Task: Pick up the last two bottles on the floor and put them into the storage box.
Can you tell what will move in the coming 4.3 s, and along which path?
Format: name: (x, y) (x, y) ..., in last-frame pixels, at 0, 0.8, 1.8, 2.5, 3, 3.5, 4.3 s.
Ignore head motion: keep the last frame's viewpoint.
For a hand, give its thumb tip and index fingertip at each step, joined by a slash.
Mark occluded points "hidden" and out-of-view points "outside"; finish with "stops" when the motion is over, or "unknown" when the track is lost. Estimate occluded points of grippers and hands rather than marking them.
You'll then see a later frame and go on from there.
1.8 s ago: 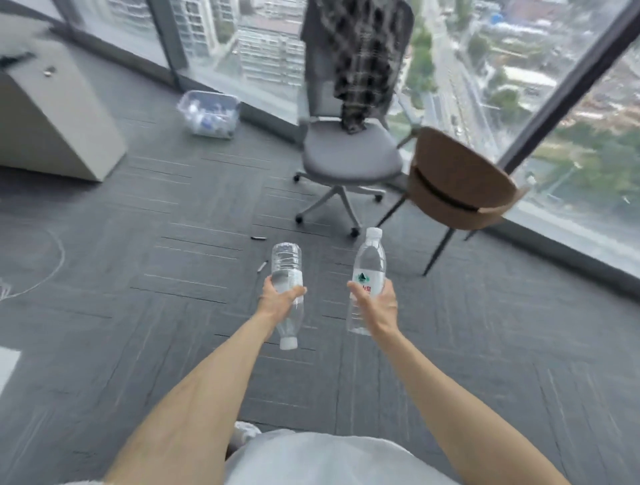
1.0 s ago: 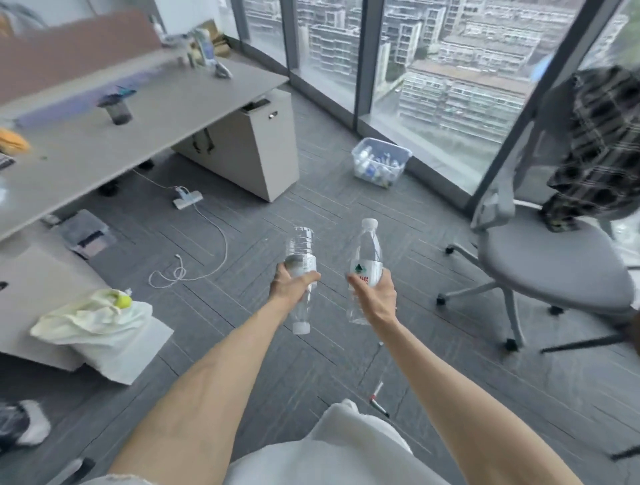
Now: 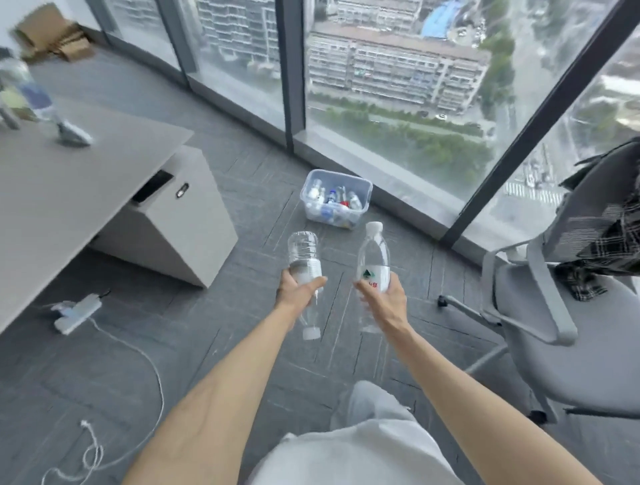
clear ribbed bottle with white label: (307, 283) (298, 142) (306, 165) (320, 163) (338, 169) (353, 185) (356, 119)
clear bottle with green and red logo: (373, 278) (337, 144) (338, 179) stops
left hand: (327, 276)/(301, 270) (308, 132)/(293, 136) (314, 162)/(305, 163) (328, 161)/(318, 160) (345, 163)/(332, 166) (354, 180)/(344, 181) (367, 123)/(367, 130)
right hand: (354, 279)/(370, 278) (323, 135)/(334, 139) (330, 167)/(344, 178) (341, 167)/(348, 173) (353, 175)/(358, 179) (370, 187)/(372, 192) (387, 130)/(387, 136)

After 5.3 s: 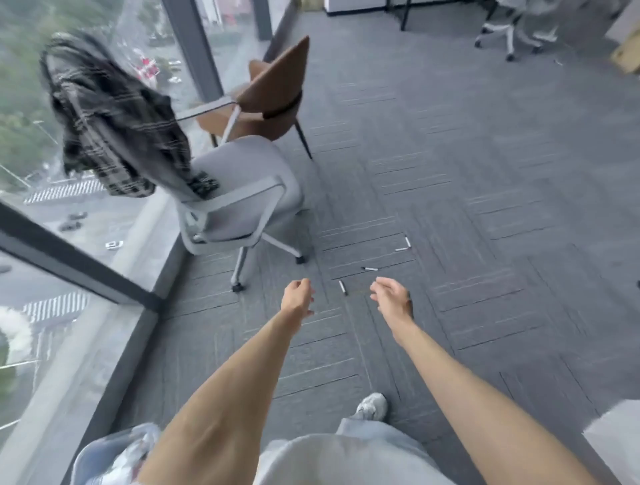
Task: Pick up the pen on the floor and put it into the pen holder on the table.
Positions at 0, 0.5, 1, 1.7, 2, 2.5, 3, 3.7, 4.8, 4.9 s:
white marker with black cap: (343, 288) (343, 288) (343, 288) (346, 283) (353, 277) (390, 243) hidden hidden hidden hidden
white marker with black cap: (369, 269) (369, 269) (369, 269) (369, 269) (369, 270) (418, 245) (422, 243) (415, 240) (617, 216) outside
white marker with red cap: (403, 249) (403, 249) (403, 249) (403, 249) (403, 249) (403, 249) (403, 247) (393, 241) (546, 182) (581, 202)
white marker with black cap: (408, 241) (408, 241) (408, 241) (408, 241) (408, 241) (408, 241) (408, 241) (416, 239) (620, 218) outside
left hand: (307, 284)/(313, 287) (363, 252)/(369, 252) (353, 265)/(351, 270) (346, 283)/(341, 284) (354, 276)/(353, 279) (395, 246)/(393, 245) (405, 245)/(402, 244) (396, 238)/(394, 243) (548, 189)/(544, 187) (583, 208)/(576, 210)
right hand: (372, 286)/(372, 281) (414, 246)/(412, 246) (392, 250)/(392, 251) (368, 265)/(369, 261) (369, 269)/(369, 268) (416, 243)/(416, 245) (419, 242)/(419, 243) (414, 239)/(415, 243) (617, 211)/(599, 214) outside/(632, 238)

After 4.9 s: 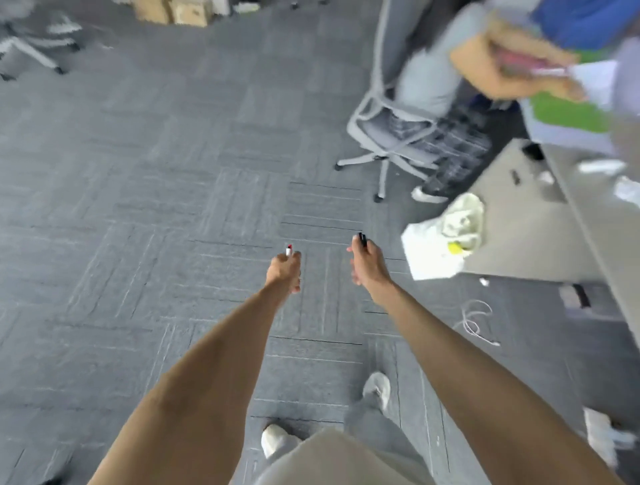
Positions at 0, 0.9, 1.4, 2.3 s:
white marker with black cap: (361, 241) outside outside outside
white marker with red cap: (289, 251) outside outside outside
white marker with black cap: (365, 243) outside outside outside
left hand: (296, 254)/(296, 265) outside outside outside
right hand: (356, 236)/(348, 253) outside outside outside

